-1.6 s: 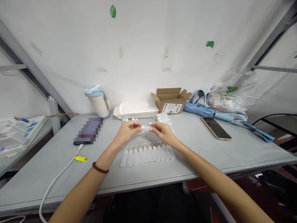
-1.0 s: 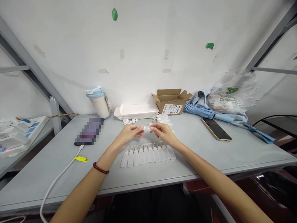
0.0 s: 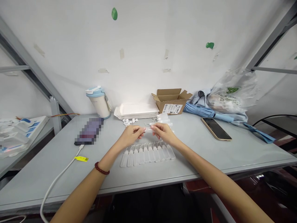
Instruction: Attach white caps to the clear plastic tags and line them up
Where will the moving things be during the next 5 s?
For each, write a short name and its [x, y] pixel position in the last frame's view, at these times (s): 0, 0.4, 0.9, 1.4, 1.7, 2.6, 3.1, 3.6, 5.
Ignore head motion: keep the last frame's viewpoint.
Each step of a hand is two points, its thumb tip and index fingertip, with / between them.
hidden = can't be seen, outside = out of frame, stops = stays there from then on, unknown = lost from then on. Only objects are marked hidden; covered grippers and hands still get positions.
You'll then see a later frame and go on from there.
small clear plastic bottle: [148, 129] [149, 130] [148, 128] [149, 129] [149, 130] [141, 123] stops
small clear plastic bottle: [171, 153] [171, 153] [171, 153] [171, 153] [171, 153] [172, 153] [172, 152] [162, 136] [150, 130]
small white cap: [144, 129] [145, 130] [144, 128] [145, 130] [145, 131] [137, 126] [137, 126] [137, 126] hidden
left hand: [146, 128]/[143, 136] [147, 132]/[147, 131] [145, 126]/[145, 134] [148, 131]/[147, 135] [147, 132]/[147, 137] [135, 127]/[137, 123] [128, 125]/[132, 122] [130, 125]/[133, 122] [146, 128]/[148, 125]
right hand: [151, 126]/[152, 132] [151, 125]/[158, 134] [150, 129]/[148, 128] [152, 126]/[157, 134] [152, 126]/[161, 133] [171, 153]/[178, 152] [169, 152]/[178, 152] [161, 136]/[166, 139] [152, 134]/[149, 134]

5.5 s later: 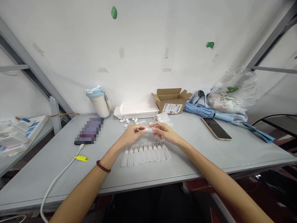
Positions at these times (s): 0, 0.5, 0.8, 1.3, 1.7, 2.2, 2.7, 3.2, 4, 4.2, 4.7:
small clear plastic bottle: [150, 129] [151, 130] [151, 130] [151, 131] [151, 131] [150, 129] [149, 129] [150, 129] [151, 130] [151, 130] [140, 125]
small white cap: [147, 129] [147, 130] [147, 129] [147, 130] [147, 131] [146, 129] [146, 129] [147, 129] [148, 131] [148, 132] [136, 127]
left hand: [148, 130]/[149, 132] [149, 131]/[150, 133] [149, 130]/[150, 131] [150, 133]/[150, 130] [150, 130]/[147, 137] [149, 130]/[148, 133] [148, 127]/[145, 136] [150, 130]/[148, 134] [150, 132]/[145, 141] [150, 133]/[144, 141] [138, 127]/[136, 130]
right hand: [153, 128]/[150, 128] [153, 127]/[152, 129] [153, 126]/[152, 128] [153, 125]/[152, 128] [153, 126]/[153, 129] [152, 127]/[151, 128] [152, 128]/[150, 129] [154, 126]/[156, 132] [153, 126]/[161, 133] [152, 126]/[162, 133] [161, 147]/[170, 148]

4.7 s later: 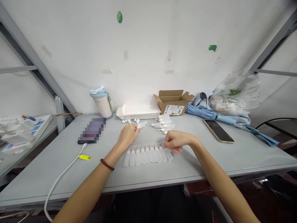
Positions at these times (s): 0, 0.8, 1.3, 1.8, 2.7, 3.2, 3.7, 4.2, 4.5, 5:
small clear plastic bottle: [142, 126] [141, 127] [141, 126] [148, 127] [148, 127] [148, 127] [148, 127] hidden hidden hidden
small clear plastic bottle: [168, 154] [170, 153] [163, 138] [160, 134] [159, 133] [158, 135] [156, 135] [153, 135] [152, 132] [152, 132]
small white cap: hidden hidden hidden hidden hidden hidden [138, 124] [150, 131] [148, 129] [148, 129]
left hand: [140, 128]/[138, 131] [130, 127]/[134, 129] [136, 132]/[140, 130] [133, 128]/[136, 125] [131, 125]/[137, 121] [139, 127]/[143, 125] [139, 125]/[139, 124] [151, 132]/[151, 129] stops
right hand: [163, 148]/[172, 150] [167, 153]/[176, 154] [162, 139]/[168, 142] [159, 133]/[162, 138] [157, 133]/[161, 138] [156, 135]/[160, 139] [155, 136]/[160, 139] [153, 138]/[153, 140] [153, 136]/[155, 139] [153, 135]/[156, 139]

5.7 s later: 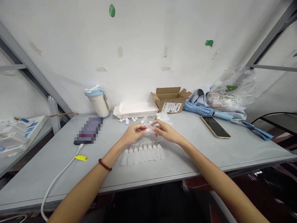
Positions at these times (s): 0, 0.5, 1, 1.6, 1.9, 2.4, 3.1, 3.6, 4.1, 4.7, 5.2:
left hand: [149, 131]/[149, 131] [148, 127]/[147, 134] [150, 131]/[150, 131] [151, 133]/[150, 132] [150, 128]/[148, 137] [150, 133]/[150, 134] [150, 131]/[149, 133] [148, 126]/[148, 134] [149, 129]/[149, 130] [148, 128]/[148, 135] [147, 130]/[147, 133]

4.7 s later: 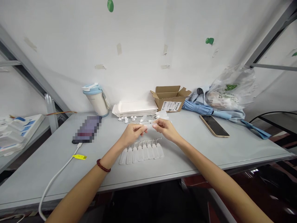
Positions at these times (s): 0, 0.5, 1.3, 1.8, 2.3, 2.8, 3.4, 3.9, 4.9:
small clear plastic bottle: [160, 151] [160, 151] [161, 152] [163, 151] [158, 137] [154, 130] [150, 132] [150, 132] [148, 126]
small white cap: hidden hidden hidden hidden hidden [136, 124] [145, 124] [146, 126] [144, 125]
left hand: [148, 127]/[147, 134] [146, 129]/[146, 132] [133, 122]/[138, 119] [131, 123]/[138, 120] [134, 124]/[136, 124] [136, 124]/[135, 123] [145, 125]/[142, 122] [146, 125]/[143, 123] [145, 125]/[139, 124]
right hand: [153, 125]/[154, 127] [152, 127]/[154, 128] [159, 151]/[168, 150] [163, 153]/[171, 153] [159, 139]/[162, 139] [155, 132]/[155, 130] [152, 133]/[151, 135] [152, 133]/[150, 135] [151, 128]/[151, 127]

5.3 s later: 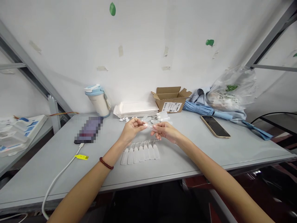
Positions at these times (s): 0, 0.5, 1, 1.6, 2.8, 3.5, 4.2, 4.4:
left hand: [147, 126]/[141, 124] [146, 123]/[146, 123] [147, 124]/[145, 133] [149, 126]/[149, 128] [149, 125]/[148, 134] stops

